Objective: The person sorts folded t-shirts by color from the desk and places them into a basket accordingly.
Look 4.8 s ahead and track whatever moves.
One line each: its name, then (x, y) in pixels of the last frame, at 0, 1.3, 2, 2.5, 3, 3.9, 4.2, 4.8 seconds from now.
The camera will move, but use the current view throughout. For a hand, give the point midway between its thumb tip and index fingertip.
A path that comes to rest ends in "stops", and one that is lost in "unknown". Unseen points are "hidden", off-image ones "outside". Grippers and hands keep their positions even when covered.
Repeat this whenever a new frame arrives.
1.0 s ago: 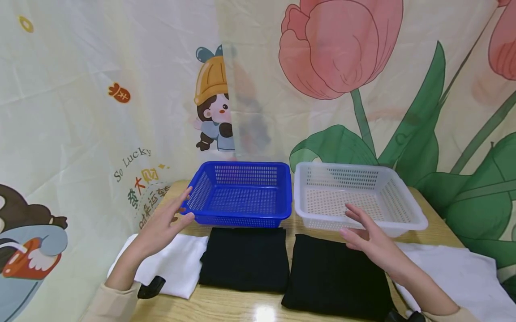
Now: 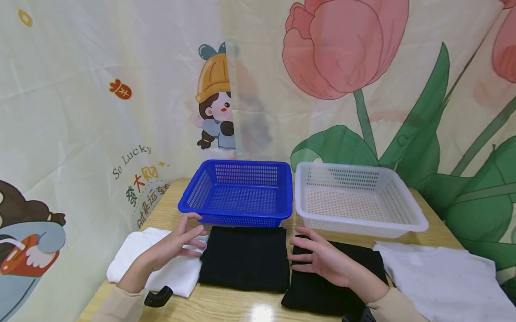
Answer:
folded black t-shirt: (245, 259) (245, 260) (242, 263) (233, 244) (234, 194) (235, 187) stops
left hand: (198, 223) (222, 241) (220, 243) (204, 222) (205, 177) (213, 173) (214, 174) (217, 174)
right hand: (294, 234) (270, 246) (264, 247) (261, 226) (261, 181) (257, 177) stops

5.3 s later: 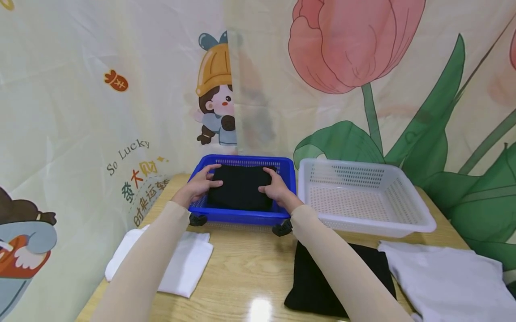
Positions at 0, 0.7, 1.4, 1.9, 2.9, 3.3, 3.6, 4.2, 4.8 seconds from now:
left hand: (219, 173) (220, 177) (220, 181) (221, 185) (221, 187) (223, 186) (224, 180) (267, 230) (291, 259)
right hand: (259, 178) (258, 181) (259, 185) (257, 186) (257, 185) (257, 184) (266, 183) (360, 230) (386, 265)

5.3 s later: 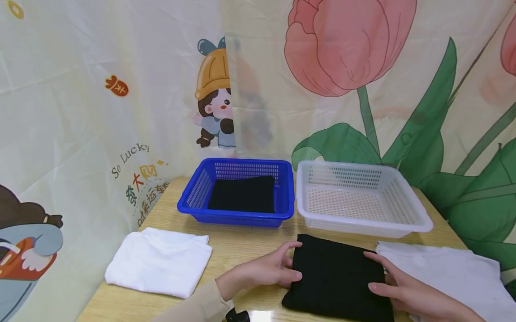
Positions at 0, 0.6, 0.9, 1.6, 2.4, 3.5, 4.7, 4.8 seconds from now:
folded black t-shirt: (337, 277) (319, 270) (306, 261) (270, 223) (241, 183) (240, 188) stops
left hand: (300, 261) (295, 260) (282, 248) (245, 210) (222, 171) (223, 180) (224, 187) (224, 187)
right hand: (367, 268) (337, 264) (326, 256) (294, 222) (259, 177) (254, 182) (256, 187) (256, 187)

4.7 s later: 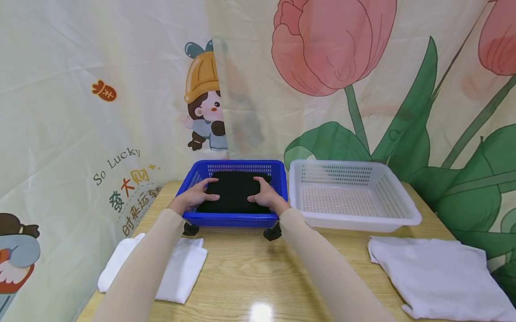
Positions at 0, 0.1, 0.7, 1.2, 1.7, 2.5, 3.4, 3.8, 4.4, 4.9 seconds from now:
folded white t-shirt: (158, 268) (158, 268) (158, 268) (158, 268) (158, 268) (158, 268) (158, 268) (158, 268) (163, 267) (177, 267)
left hand: (216, 189) (217, 189) (217, 189) (217, 189) (216, 190) (180, 195) (133, 245) (132, 248) (139, 249) (156, 246)
right hand: (249, 188) (249, 188) (249, 189) (246, 189) (247, 191) (260, 207) (236, 256) (224, 261) (213, 259) (214, 253)

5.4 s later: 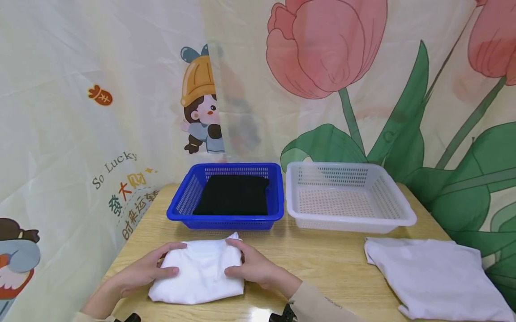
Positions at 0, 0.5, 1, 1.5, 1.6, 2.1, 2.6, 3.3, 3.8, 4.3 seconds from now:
folded white t-shirt: (199, 271) (239, 267) (291, 258) (335, 220) (340, 212) (346, 189) (344, 191) (340, 193) stops
left hand: (180, 258) (217, 258) (260, 244) (301, 207) (307, 199) (318, 178) (318, 181) (315, 184) stops
right hand: (223, 257) (260, 250) (314, 240) (359, 208) (365, 200) (370, 180) (366, 183) (362, 186) stops

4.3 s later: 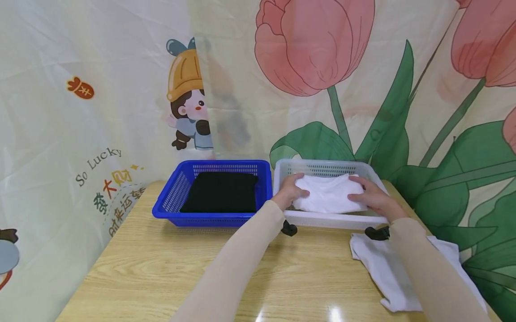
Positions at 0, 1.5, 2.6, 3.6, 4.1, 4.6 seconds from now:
folded pale lavender-white t-shirt: (410, 274) (410, 274) (410, 274) (410, 274) (412, 274) (392, 273)
left hand: (305, 184) (304, 189) (334, 198) (362, 259) (366, 260) (361, 257)
right hand: (348, 187) (346, 191) (391, 195) unknown

